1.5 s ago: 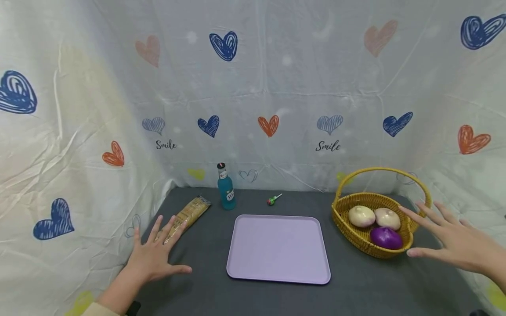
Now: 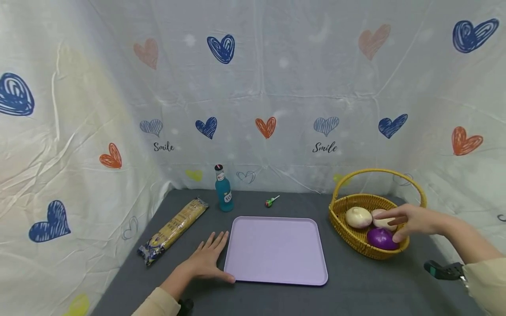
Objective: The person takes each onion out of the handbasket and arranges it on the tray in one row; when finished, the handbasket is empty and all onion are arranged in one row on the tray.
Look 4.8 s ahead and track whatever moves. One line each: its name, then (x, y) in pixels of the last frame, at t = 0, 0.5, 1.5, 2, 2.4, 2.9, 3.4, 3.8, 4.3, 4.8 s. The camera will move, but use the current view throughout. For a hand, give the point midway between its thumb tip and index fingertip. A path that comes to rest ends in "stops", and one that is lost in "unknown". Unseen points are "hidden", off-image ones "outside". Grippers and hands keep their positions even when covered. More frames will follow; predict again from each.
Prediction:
purple onion: (382, 240) (382, 239) (382, 237) (385, 232) (381, 229) (377, 224) (365, 223) (355, 223) (345, 223) (337, 222)
right hand: (381, 227) (379, 233) (377, 237) (379, 230) (376, 227) (372, 222) (361, 221) (352, 221) (342, 221) (334, 221)

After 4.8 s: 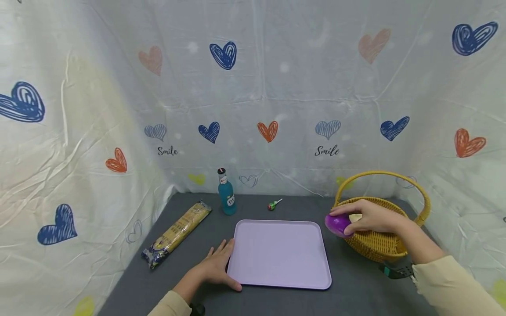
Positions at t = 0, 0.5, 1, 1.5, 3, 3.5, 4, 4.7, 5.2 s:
purple onion: (339, 225) (332, 224) (321, 224) (312, 223) (284, 222) (273, 224) (261, 228) (251, 240) (248, 240)
right hand: (336, 224) (328, 224) (318, 223) (309, 223) (281, 223) (270, 224) (257, 229) (244, 241) (243, 242)

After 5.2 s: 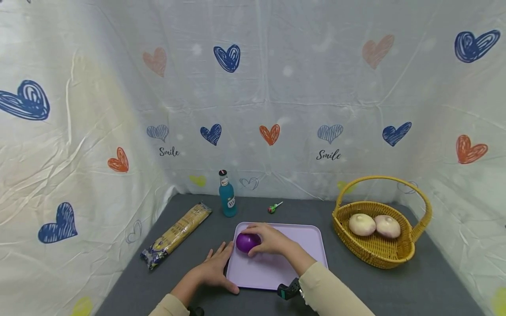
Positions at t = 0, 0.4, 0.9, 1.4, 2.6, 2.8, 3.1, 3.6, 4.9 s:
white onion with purple base: (387, 226) (387, 226) (387, 226) (387, 226) (387, 226) (387, 226) (387, 226) (387, 227) (380, 217)
right hand: (243, 244) (248, 235) (265, 222) (288, 214) (352, 212) (361, 212) (372, 220) (380, 232) (370, 218)

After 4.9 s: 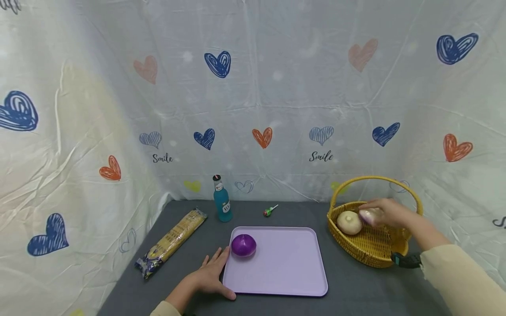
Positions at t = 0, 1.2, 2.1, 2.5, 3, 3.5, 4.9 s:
white onion with purple base: (372, 216) (348, 214) (329, 217) (321, 219) (310, 222) (298, 226) (273, 247)
right hand: (363, 217) (342, 216) (323, 220) (316, 223) (305, 225) (293, 231) (268, 247)

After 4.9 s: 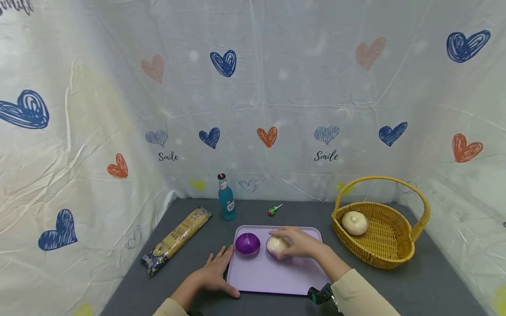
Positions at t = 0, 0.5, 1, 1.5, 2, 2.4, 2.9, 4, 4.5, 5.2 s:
cream white onion: (354, 223) (354, 223) (354, 223) (354, 223) (354, 223) (354, 223) (354, 223) (357, 223) (360, 218) (366, 213)
right hand: (272, 246) (274, 246) (282, 236) (298, 228) (321, 225) (339, 223) (356, 222) (352, 226) (354, 222) (359, 213)

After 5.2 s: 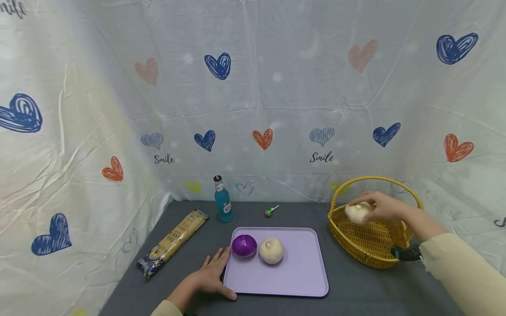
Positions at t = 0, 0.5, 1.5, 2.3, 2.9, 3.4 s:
cream white onion: (359, 212) (357, 214) (337, 218) (313, 230) (303, 246) hidden
right hand: (355, 214) (353, 216) (334, 221) (311, 233) (300, 248) unknown

